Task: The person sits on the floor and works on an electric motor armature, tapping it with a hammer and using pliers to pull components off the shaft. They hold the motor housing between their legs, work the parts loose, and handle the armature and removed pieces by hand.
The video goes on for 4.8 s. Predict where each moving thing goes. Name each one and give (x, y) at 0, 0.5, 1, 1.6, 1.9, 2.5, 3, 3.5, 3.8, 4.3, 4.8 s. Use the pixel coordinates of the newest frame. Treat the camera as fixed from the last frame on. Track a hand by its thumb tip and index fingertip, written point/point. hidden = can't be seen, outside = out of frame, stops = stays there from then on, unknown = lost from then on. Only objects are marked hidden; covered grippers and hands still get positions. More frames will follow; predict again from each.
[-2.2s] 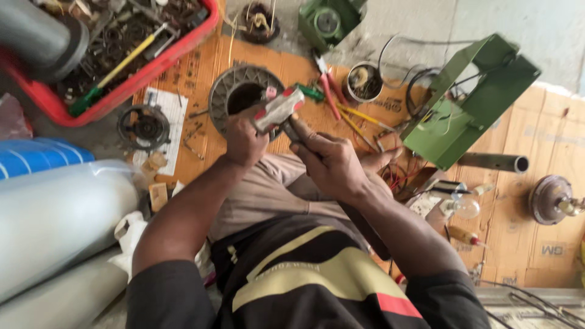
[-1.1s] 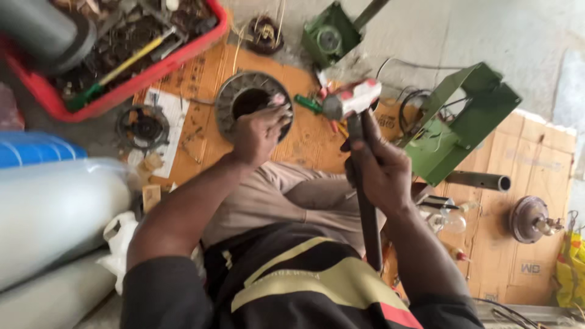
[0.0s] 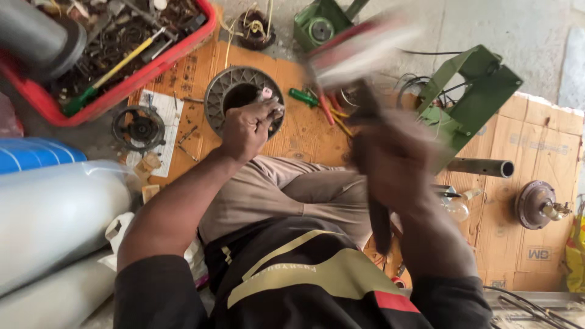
hammer with red-and-silver head and dark handle: (373, 137) (353, 154) (350, 163) (324, 162) (303, 153) (333, 177) (304, 205) (334, 187) (336, 184) (310, 173) (297, 153)
red-handled pliers: (327, 105) (327, 105) (327, 105) (327, 105) (327, 105) (327, 105) (327, 105) (327, 105) (327, 105) (327, 105) (308, 19)
motor armature with metal bracket and thin rod: (269, 102) (263, 97) (262, 106) (261, 117) (263, 96) (245, 104) (237, 97) stops
left hand: (277, 113)/(280, 103) (274, 99)/(270, 92) (268, 106)/(270, 98) (265, 104)/(274, 97) (278, 107)/(280, 95) (258, 105)/(255, 80) (129, 127)/(160, 90) (143, 169)/(150, 167) (119, 164)/(121, 178) (158, 163)/(156, 153) (183, 208)/(184, 202)
right hand: (345, 126)/(347, 88) (356, 144)/(358, 113) (348, 152)/(349, 119) (311, 141)/(309, 133) (294, 122)/(292, 123) (335, 147)/(344, 117) (305, 183)/(312, 167) (330, 171)/(332, 160) (329, 169)/(332, 156) (288, 154)/(298, 138) (305, 81)/(316, 67)

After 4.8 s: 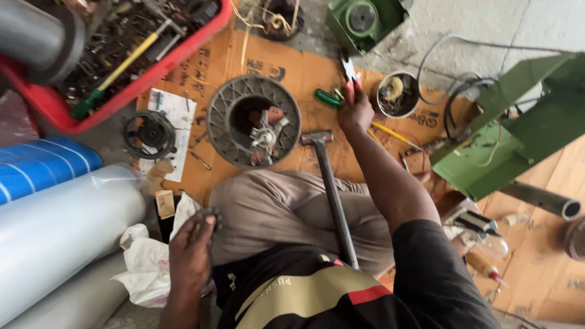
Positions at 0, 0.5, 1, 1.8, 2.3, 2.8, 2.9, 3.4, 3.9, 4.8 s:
hammer with red-and-silver head and dark handle: (331, 190) (331, 190) (331, 190) (331, 190) (331, 190) (331, 190) (331, 190) (331, 190) (331, 190) (328, 205)
red-handled pliers: (352, 84) (381, 123) (271, 262) (242, 234) (244, 234) (242, 242) (240, 243) (248, 245) (248, 229) (257, 235)
left hand: (209, 222)/(210, 212) (191, 229)/(191, 231) (290, 251)/(299, 212) (289, 232)/(288, 203) (284, 231)/(287, 222) (225, 179)/(214, 160) (240, 158)/(230, 140) (245, 180)/(250, 193) (276, 222)/(282, 216) (221, 222)/(274, 250)
right hand: (340, 90)/(355, 74) (380, 134)/(387, 110) (311, 241)/(290, 203) (260, 202)/(267, 193) (263, 204)/(258, 194) (267, 206)/(259, 193) (267, 206)/(260, 192) (270, 182)/(262, 190) (263, 185)/(261, 192) (311, 175)/(331, 159)

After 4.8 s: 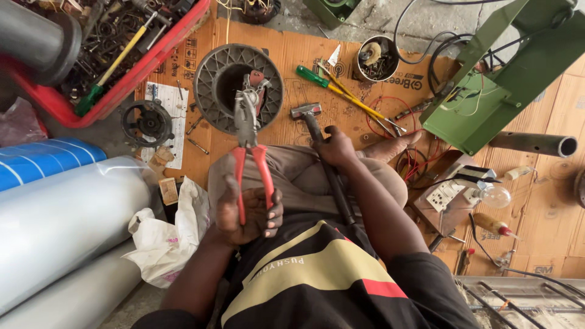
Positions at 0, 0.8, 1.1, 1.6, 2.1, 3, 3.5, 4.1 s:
hammer with red-and-silver head and dark handle: (326, 164) (303, 155) (291, 159) (463, 131) (366, 165) (250, 95) (251, 93) (255, 95)
red-handled pliers: (250, 154) (270, 143) (269, 141) (272, 136) (257, 141) (265, 141) (256, 152) (257, 142)
motor armature with metal bracket and thin rod: (251, 94) (251, 94) (251, 94) (251, 94) (251, 94) (245, 90) (242, 93) (239, 92)
left hand: (222, 175)/(275, 199) (287, 183)/(294, 190) (284, 175)/(295, 185) (290, 176)/(298, 182) (281, 179)/(281, 185) (279, 187)/(278, 180) (259, 213)/(273, 177) (262, 188)/(268, 168)
right hand: (307, 139)/(325, 125) (313, 145)/(311, 107) (309, 145)/(311, 108) (435, 151)/(429, 142) (368, 142)/(379, 111) (253, 93)/(255, 87) (256, 90)/(257, 89) (259, 90)/(259, 89)

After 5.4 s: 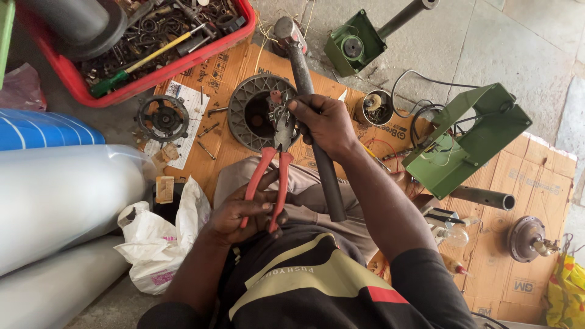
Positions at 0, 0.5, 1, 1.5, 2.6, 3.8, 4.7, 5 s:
hammer with red-and-silver head and dark handle: (311, 110) (338, 149) (328, 167) (334, 158) (335, 169) (364, 184) (347, 176) (491, 189)
red-handled pliers: (276, 160) (277, 160) (275, 161) (274, 156) (265, 152) (280, 158) stops
left hand: (262, 208)/(283, 172) (263, 201)/(294, 190) (262, 201)/(290, 190) (261, 200)/(293, 186) (253, 191)/(286, 183) (258, 197)/(279, 191) (257, 192)/(287, 187) (261, 191)/(293, 185)
right hand: (292, 105)/(288, 109) (339, 150)/(356, 105) (320, 166)/(325, 133) (333, 160)/(346, 115) (325, 154)/(330, 120) (348, 172)/(360, 141) (332, 169)/(336, 138) (567, 160)/(571, 158)

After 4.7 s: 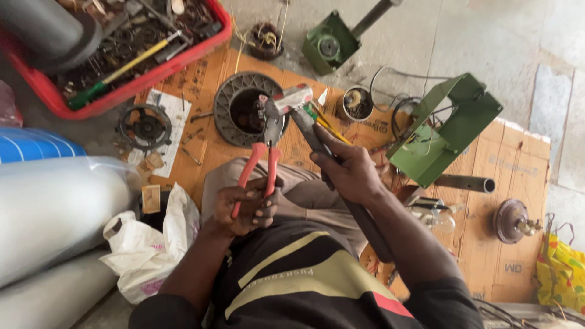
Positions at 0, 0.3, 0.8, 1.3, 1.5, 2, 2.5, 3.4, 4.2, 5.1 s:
hammer with red-and-silver head and dark handle: (334, 164) (465, 160) (352, 192) (317, 173) (321, 163) stops
red-handled pliers: (265, 154) (266, 153) (253, 152) (278, 163) (307, 154) (322, 163) (321, 159) (334, 148) stops
motor armature with metal bracket and thin rod: (263, 110) (263, 110) (263, 110) (263, 110) (263, 110) (224, 97) (206, 89) (267, 169) (268, 169) (264, 174)
left hand: (247, 190)/(277, 183) (251, 188)/(282, 181) (251, 189)/(270, 181) (279, 201)/(283, 199) (311, 191)/(309, 197) (229, 78)/(208, 75) (211, 97)/(204, 81) (257, 157)/(259, 152) (261, 148)/(263, 156) (268, 173)/(267, 163)
right hand: (319, 163)/(321, 133) (530, 131)/(534, 129) (345, 176)/(349, 156) (301, 167)/(305, 148) (329, 144)/(307, 147) (314, 163)/(312, 157) (315, 165)/(312, 152) (316, 172)/(300, 161) (290, 199)/(292, 174) (283, 201)/(287, 176)

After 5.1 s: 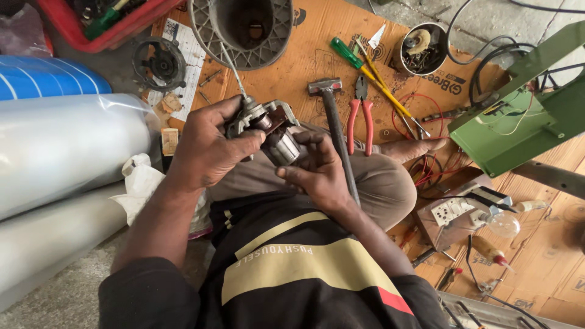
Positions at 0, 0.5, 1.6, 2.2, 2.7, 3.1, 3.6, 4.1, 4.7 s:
motor armature with metal bracket and thin rod: (270, 133) (267, 136) (270, 137) (273, 128) (269, 132) (280, 150) (277, 142) (283, 143) (295, 124)
left hand: (260, 138)/(262, 124) (260, 139)/(259, 125) (244, 111)/(255, 111) (245, 100)/(259, 104) (226, 79)/(224, 73) (240, 86)/(248, 72) (218, 41)/(237, 46) (258, 68)/(266, 59) (303, 170)/(306, 127)
right hand: (284, 169)/(296, 139) (286, 168)/(288, 139) (284, 168)/(290, 144) (279, 168)/(293, 144) (285, 169)/(294, 147) (318, 161)/(289, 161) (272, 180)/(273, 145) (270, 177)/(277, 153) (290, 157)/(286, 138)

